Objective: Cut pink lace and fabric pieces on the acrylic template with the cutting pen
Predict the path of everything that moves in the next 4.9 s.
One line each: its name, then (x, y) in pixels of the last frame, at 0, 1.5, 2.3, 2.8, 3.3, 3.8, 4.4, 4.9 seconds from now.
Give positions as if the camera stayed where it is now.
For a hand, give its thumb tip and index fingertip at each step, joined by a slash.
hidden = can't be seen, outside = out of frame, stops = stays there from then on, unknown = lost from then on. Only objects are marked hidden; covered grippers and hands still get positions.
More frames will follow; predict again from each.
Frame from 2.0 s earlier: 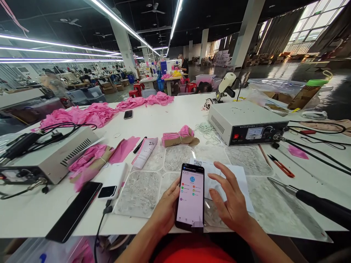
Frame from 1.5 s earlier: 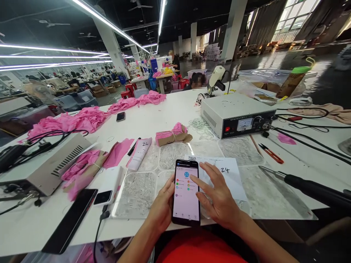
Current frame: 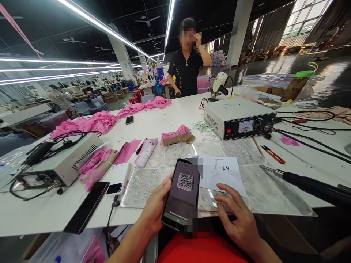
black smartphone: (182, 195) (186, 182) (186, 182) (185, 180) (185, 179) (185, 178) (182, 175) (183, 175)
left hand: (173, 180)/(177, 171) (178, 171)/(179, 164) (178, 172)/(180, 165) (176, 170)/(178, 163) (176, 170)/(178, 163) (176, 170)/(178, 163) (174, 167)/(175, 160) (175, 167)/(176, 161)
right hand: (221, 203)/(216, 201) (207, 185)/(202, 183) (192, 177)/(197, 184) (194, 188)/(192, 179) (193, 190)/(193, 179) (194, 188)/(193, 178) (195, 204)/(184, 198) (197, 204)/(187, 195)

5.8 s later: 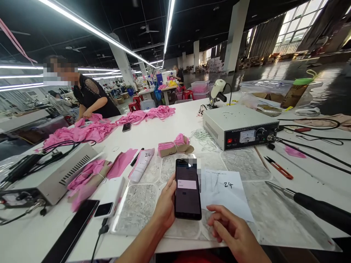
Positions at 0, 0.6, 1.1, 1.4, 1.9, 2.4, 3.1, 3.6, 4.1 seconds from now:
black smartphone: (188, 189) (187, 176) (200, 196) (200, 199) (192, 189) (191, 188) (204, 205) (199, 203) (191, 189)
left hand: (175, 179)/(175, 171) (179, 167)/(179, 159) (191, 183)/(191, 174) (191, 185)/(191, 175) (183, 178)/(184, 170) (181, 177)/(182, 169) (195, 190)/(197, 180) (191, 189)/(193, 178) (181, 177)/(180, 169)
right hand: (210, 217)/(203, 211) (242, 212)/(235, 205) (212, 201)/(203, 187) (204, 199)/(195, 186) (222, 202)/(217, 192) (225, 203)/(219, 195) (209, 189)/(199, 178) (217, 188)/(210, 174) (214, 198)/(208, 183)

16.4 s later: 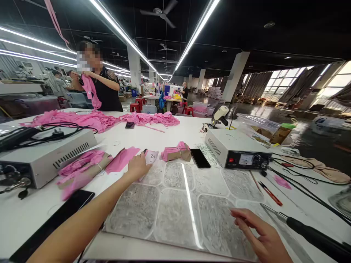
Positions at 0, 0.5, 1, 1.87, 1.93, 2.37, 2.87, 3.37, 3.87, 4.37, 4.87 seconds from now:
pink fabric bundle with white paper marked 24: (149, 160) (158, 160) (204, 192) (188, 190) (187, 190) (179, 188) (190, 187) (198, 191) (199, 194) (201, 196) (203, 199)
thin white string tie: hidden (157, 166) (200, 200) (207, 248) hidden hidden hidden hidden hidden hidden hidden
left hand: (151, 164)/(145, 155) (162, 158)/(164, 158) (215, 189)/(210, 190) unknown
right hand: (236, 221)/(230, 213) (196, 183)/(190, 181) (208, 206)/(206, 204) (211, 248)/(211, 248) (212, 257)/(214, 259) (215, 157)/(214, 154) (193, 184)/(189, 184) (199, 185)/(196, 191) (201, 190)/(200, 195) (208, 194)/(207, 193) (210, 197)/(204, 187)

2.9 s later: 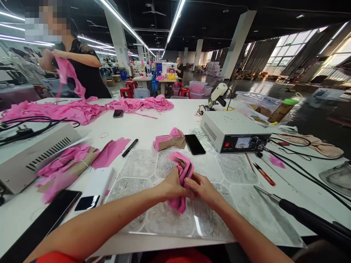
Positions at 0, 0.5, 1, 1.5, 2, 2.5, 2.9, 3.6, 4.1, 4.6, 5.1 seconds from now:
pink fabric bundle with white paper marked 24: (180, 181) (188, 186) (189, 188) (191, 190) (194, 192) (200, 202) (198, 196) (213, 150) (224, 160) (233, 158) (227, 157)
left hand: (195, 195)/(191, 173) (201, 197)/(197, 177) (199, 190)/(193, 175) (187, 185)/(190, 181) (188, 177)/(190, 179) (190, 170)/(191, 171) (186, 167)/(188, 166) (214, 142)/(216, 138) (232, 166)/(232, 153) (225, 168)/(229, 158) (225, 170)/(228, 159)
right hand: (183, 178)/(180, 175) (190, 178)/(188, 182) (192, 183)/(191, 186) (200, 186)/(198, 183) (201, 190)/(195, 178) (211, 199)/(200, 183) (209, 213)/(206, 211) (238, 178)/(227, 175) (245, 178)/(239, 170) (241, 171)/(238, 163) (235, 162)/(233, 154)

